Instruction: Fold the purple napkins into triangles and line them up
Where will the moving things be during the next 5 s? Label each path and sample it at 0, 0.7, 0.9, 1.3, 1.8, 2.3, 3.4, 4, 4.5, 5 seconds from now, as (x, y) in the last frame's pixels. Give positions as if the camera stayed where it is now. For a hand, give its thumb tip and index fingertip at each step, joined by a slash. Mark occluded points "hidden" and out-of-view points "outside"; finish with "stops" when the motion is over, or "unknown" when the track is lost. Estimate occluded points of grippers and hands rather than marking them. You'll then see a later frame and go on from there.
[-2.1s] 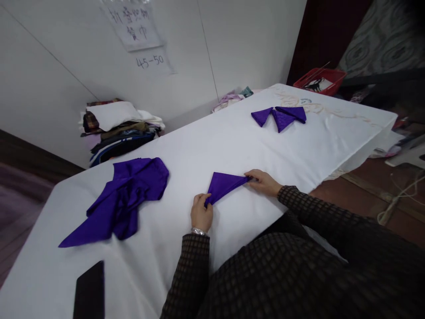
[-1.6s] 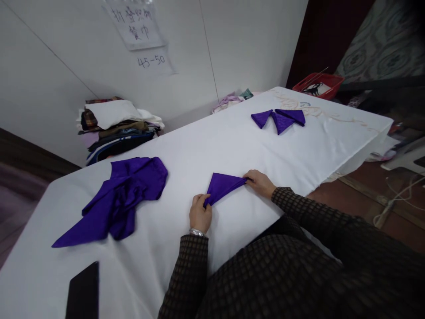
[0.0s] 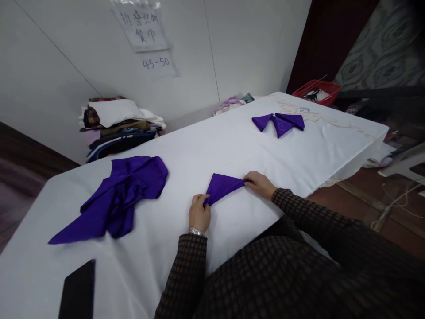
left hand: (205, 205)/(210, 195) (204, 205)/(209, 195) (204, 204)/(209, 195) (204, 204)/(209, 195) (204, 204)/(208, 196) (209, 202)/(211, 200) (219, 193)/(210, 197) (221, 194)/(210, 198) (220, 193)/(211, 196) (193, 213)/(192, 216)
right hand: (245, 183)/(242, 182) (249, 182)/(245, 184) (249, 182)/(245, 185) (250, 183)/(245, 186) (247, 182)/(249, 186) (248, 182)/(249, 183) (222, 209)/(219, 189) (248, 199)/(245, 182) (215, 204)/(210, 186) (218, 201)/(213, 184)

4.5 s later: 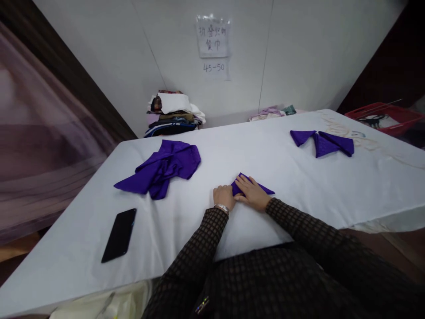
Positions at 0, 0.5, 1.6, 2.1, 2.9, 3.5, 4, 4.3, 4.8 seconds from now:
left hand: (241, 192)/(232, 192) (213, 201)/(212, 203) (223, 199)/(225, 198) (229, 201)/(225, 190) (223, 203)/(226, 192) (225, 198)/(225, 193) (229, 194)/(226, 198) stops

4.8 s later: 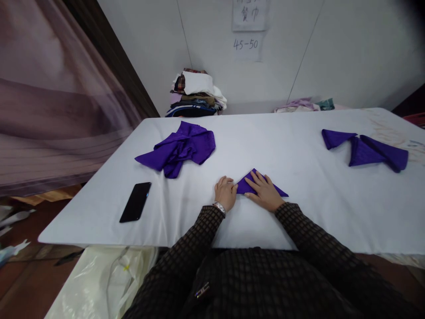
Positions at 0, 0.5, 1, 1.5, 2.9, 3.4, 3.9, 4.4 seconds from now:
folded purple napkin: (256, 185) (257, 186) (256, 186) (258, 189) (256, 191) (258, 195) (253, 185) (254, 181)
left hand: (235, 185)/(237, 190) (236, 186)/(235, 190) (235, 186)/(231, 191) (236, 188)/(232, 192) (234, 186)/(228, 192) (242, 177)/(232, 176) (243, 154)/(241, 161) (249, 157)/(245, 160)

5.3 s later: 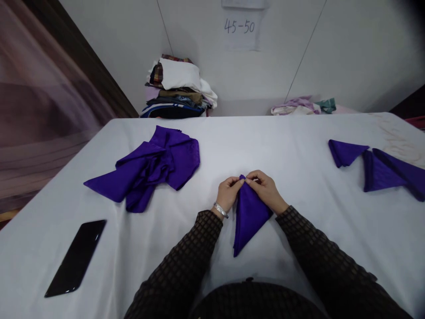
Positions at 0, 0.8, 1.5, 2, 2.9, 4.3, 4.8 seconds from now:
left hand: (245, 180)/(244, 181) (245, 181)/(245, 180) (241, 179)/(239, 182) (238, 177)/(235, 182) (234, 179)/(233, 173) (252, 234)/(247, 211) (252, 285)/(238, 244)
right hand: (248, 180)/(247, 180) (247, 180)/(247, 183) (245, 183)/(245, 187) (244, 185)/(242, 186) (238, 199)/(234, 186) (234, 207)/(234, 189) (231, 208)/(235, 188)

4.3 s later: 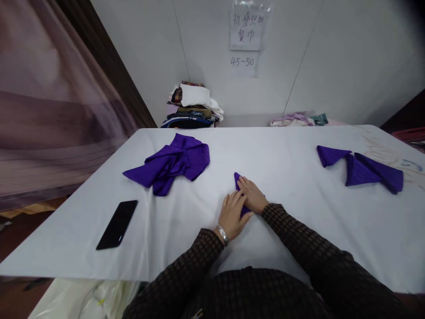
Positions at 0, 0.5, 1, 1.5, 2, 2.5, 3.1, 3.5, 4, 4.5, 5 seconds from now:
left hand: (250, 212)/(246, 196) (250, 251)/(239, 223) (259, 224)/(246, 199) (259, 226)/(244, 203) (260, 227)/(243, 203) (247, 251)/(239, 226) (235, 224)/(237, 212) (237, 209)/(237, 206) (235, 181)/(237, 176) (237, 180)/(238, 176) (237, 177)/(239, 172)

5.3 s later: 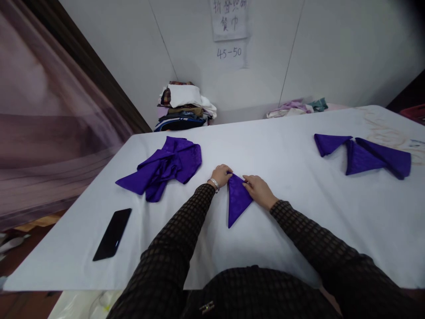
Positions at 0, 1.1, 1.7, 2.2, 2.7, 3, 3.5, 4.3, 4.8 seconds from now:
folded purple napkin: (237, 198) (239, 199) (242, 200) (234, 191) (229, 194) stops
left hand: (231, 174)/(232, 173) (231, 174)/(228, 174) (225, 177)/(225, 176) (211, 201)/(212, 196) (208, 206)/(208, 201) (207, 205)/(207, 201) (204, 207)/(205, 204) (228, 210)/(218, 192) (224, 210)/(217, 193)
right hand: (244, 183)/(241, 178) (251, 191)/(251, 189) (255, 191)/(252, 191) (233, 180)/(229, 173) (212, 213)/(213, 194) unknown

